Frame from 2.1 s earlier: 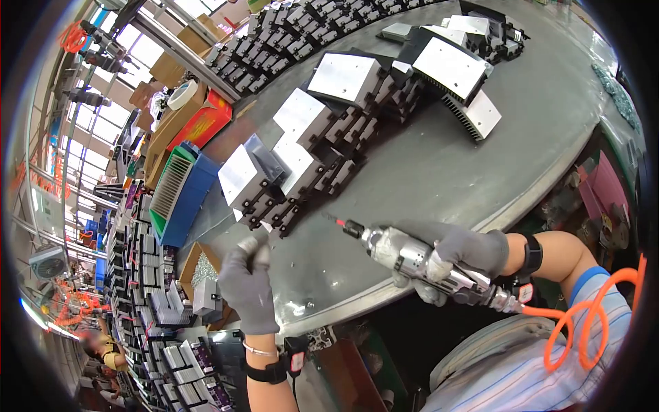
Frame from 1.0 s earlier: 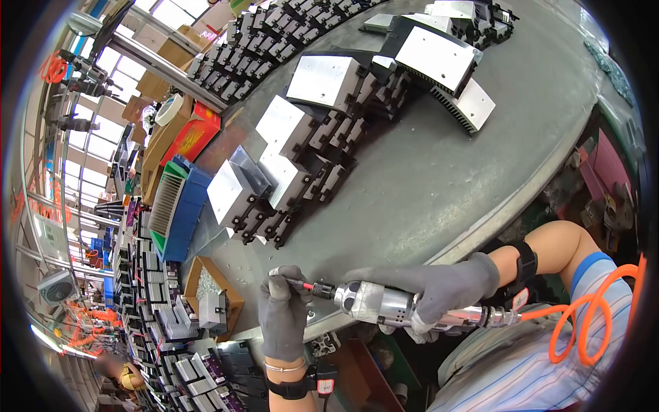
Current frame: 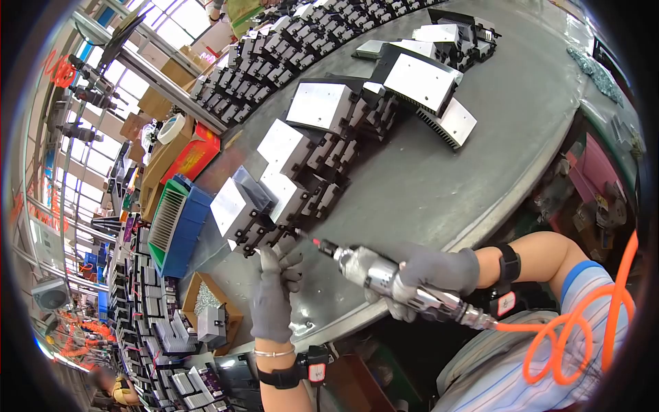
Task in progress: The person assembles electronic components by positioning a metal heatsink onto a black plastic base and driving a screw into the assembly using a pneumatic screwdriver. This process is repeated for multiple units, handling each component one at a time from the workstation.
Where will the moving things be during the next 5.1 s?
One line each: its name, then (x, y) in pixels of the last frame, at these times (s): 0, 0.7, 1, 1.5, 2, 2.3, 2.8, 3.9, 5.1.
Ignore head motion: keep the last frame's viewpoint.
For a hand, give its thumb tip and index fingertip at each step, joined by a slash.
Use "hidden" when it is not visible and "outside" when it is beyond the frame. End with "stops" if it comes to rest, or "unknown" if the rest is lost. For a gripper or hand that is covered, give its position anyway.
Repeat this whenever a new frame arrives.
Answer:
silver pneumatic screwdriver with orange hose: (393, 282) (366, 289) (363, 293) (377, 286) (403, 312) (414, 302) (469, 301) (452, 298) (424, 242)
left hand: (266, 245)/(289, 242) (267, 215)/(287, 229) (266, 213)/(286, 220) (280, 229)/(297, 238) (257, 278)/(249, 273) (281, 276)/(277, 273) (287, 288)/(278, 288) (313, 275)/(326, 271) (307, 211)/(258, 163)
right hand: (401, 295)/(376, 297) (368, 300)/(332, 253) (360, 298)/(328, 255) (378, 292)/(353, 299) (419, 329)/(363, 309) (435, 318)/(372, 293) (476, 240)/(392, 214) (474, 321)/(404, 308) (434, 255)/(385, 233)

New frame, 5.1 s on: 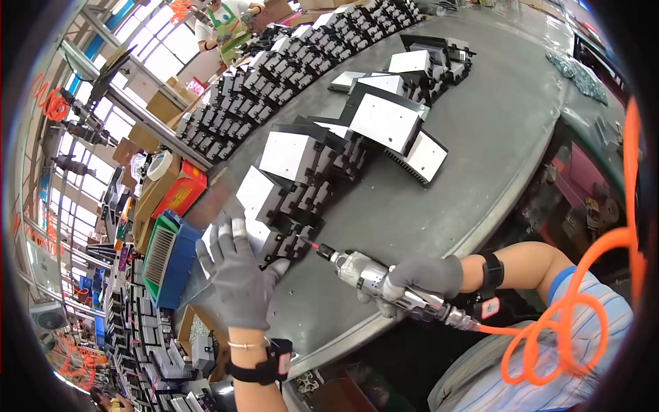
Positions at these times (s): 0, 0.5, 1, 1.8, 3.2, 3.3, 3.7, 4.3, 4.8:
silver pneumatic screwdriver with orange hose: (386, 283) (378, 275) (375, 275) (397, 285) (390, 309) (389, 311) (386, 300) (365, 288) (358, 289)
left hand: (282, 254)/(234, 213) (284, 253)/(238, 211) (288, 250)/(236, 200) (276, 274)/(249, 261) (286, 288)/(297, 284) (289, 285)/(300, 284) (294, 277)/(298, 273) (289, 258)/(289, 264) (279, 256)/(292, 263)
right hand: (393, 297)/(351, 274) (389, 287)/(355, 268) (384, 287)/(345, 264) (407, 295)/(369, 283) (408, 318)/(346, 305) (400, 328)/(344, 302) (392, 313)/(353, 297) (370, 300)/(335, 268) (357, 296)/(344, 299)

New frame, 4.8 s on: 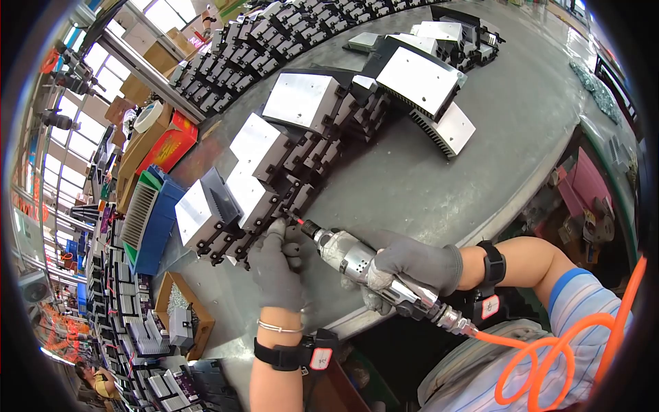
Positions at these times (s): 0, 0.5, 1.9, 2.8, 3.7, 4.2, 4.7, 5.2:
silver pneumatic screwdriver with orange hose: (373, 270) (369, 269) (389, 311) (403, 300) (390, 235) (388, 235) (384, 235) (387, 226)
left hand: (275, 221)/(290, 231) (275, 221)/(291, 227) (258, 274)/(280, 275) (276, 264)/(290, 267) unknown
right hand: (373, 279)/(353, 281) (370, 280)/(331, 249) (408, 327)/(337, 295) (422, 317)/(350, 287) (387, 250)/(359, 196) (386, 250)/(359, 198) (374, 248)/(350, 204) (376, 238)/(347, 203)

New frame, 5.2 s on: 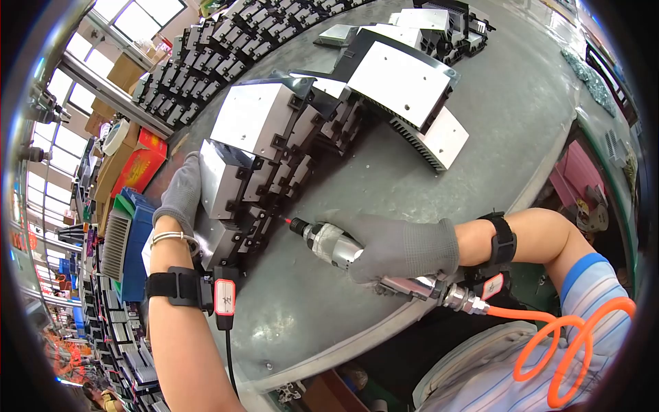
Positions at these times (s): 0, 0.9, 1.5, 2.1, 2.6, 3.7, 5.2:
silver pneumatic screwdriver with orange hose: (367, 260) (356, 324) (366, 329) (382, 332) (388, 323) (355, 287) (413, 287)
right hand: (354, 279)/(320, 232) (359, 348)/(319, 320) (377, 354)/(318, 316) (393, 352)/(321, 310) (407, 344)/(327, 304) (347, 306)/(315, 274) (425, 309)/(367, 271)

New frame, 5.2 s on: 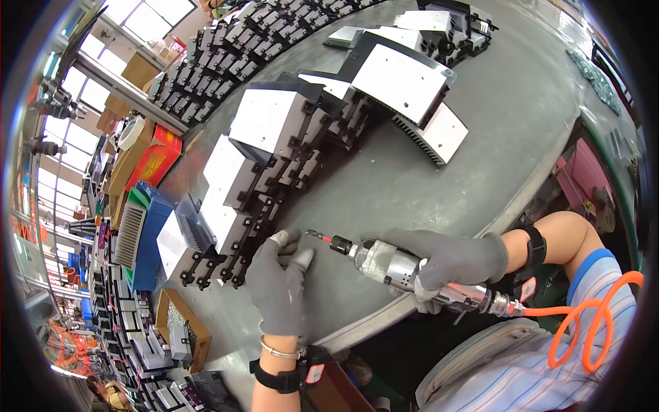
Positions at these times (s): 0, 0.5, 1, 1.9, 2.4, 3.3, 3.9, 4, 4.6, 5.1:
silver pneumatic screwdriver with orange hose: (412, 272) (452, 298) (454, 307) (470, 279) (462, 164) (510, 257) (504, 292) (503, 294) (498, 305) (498, 302)
metal heatsink with black plastic base: (269, 118) (269, 118) (269, 118) (269, 118) (282, 119) (316, 189) (376, 234) (375, 235) (378, 240) (378, 240)
left hand: (303, 249)/(294, 237) (308, 250)/(312, 245) (305, 274)/(317, 272) (313, 242)/(281, 208) (324, 159)/(277, 72) (346, 239)/(349, 146) (391, 271)/(397, 212) (392, 273)/(402, 212) (406, 266)/(392, 218) (408, 264)/(389, 217)
right hand: (422, 292)/(369, 257) (468, 321)/(391, 273) (472, 331)/(390, 287) (490, 302)/(400, 247) (473, 176)/(392, 134) (525, 281)/(455, 217) (512, 309)/(457, 261) (512, 312)/(456, 263) (505, 323)/(463, 269) (504, 321)/(460, 268)

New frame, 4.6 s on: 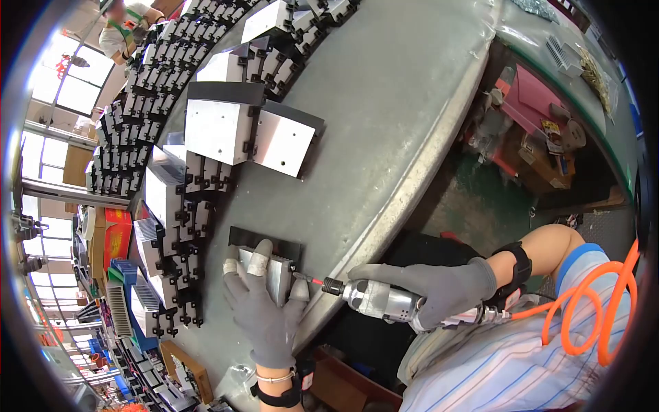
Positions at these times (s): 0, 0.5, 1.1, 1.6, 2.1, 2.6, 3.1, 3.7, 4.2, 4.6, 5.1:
silver pneumatic screwdriver with orange hose: (404, 306) (402, 303) (414, 292) (411, 300) (405, 298) (420, 275) (426, 284) (445, 295) (396, 334) (401, 332) (417, 336)
metal heatsink with black plastic base: (264, 268) (262, 268) (267, 268) (267, 265) (265, 264) (266, 246) stops
left hand: (297, 284)/(263, 248) (298, 281)/(260, 248) (299, 283)/(268, 250) (302, 282)/(270, 248) (304, 281)/(271, 248) (256, 298)/(212, 281) (198, 351)/(196, 355) (263, 247)/(255, 238) (235, 316)/(269, 312) (261, 321)/(277, 313) (277, 322)/(297, 315)
right hand: (418, 323)/(351, 276) (412, 324)/(348, 275) (432, 312)/(354, 278) (413, 315)/(350, 276) (410, 315)/(347, 275) (435, 299)/(378, 232) (436, 305)/(375, 245) (450, 315)/(384, 265) (415, 349)/(335, 314) (419, 351)/(339, 318) (435, 353)/(354, 311)

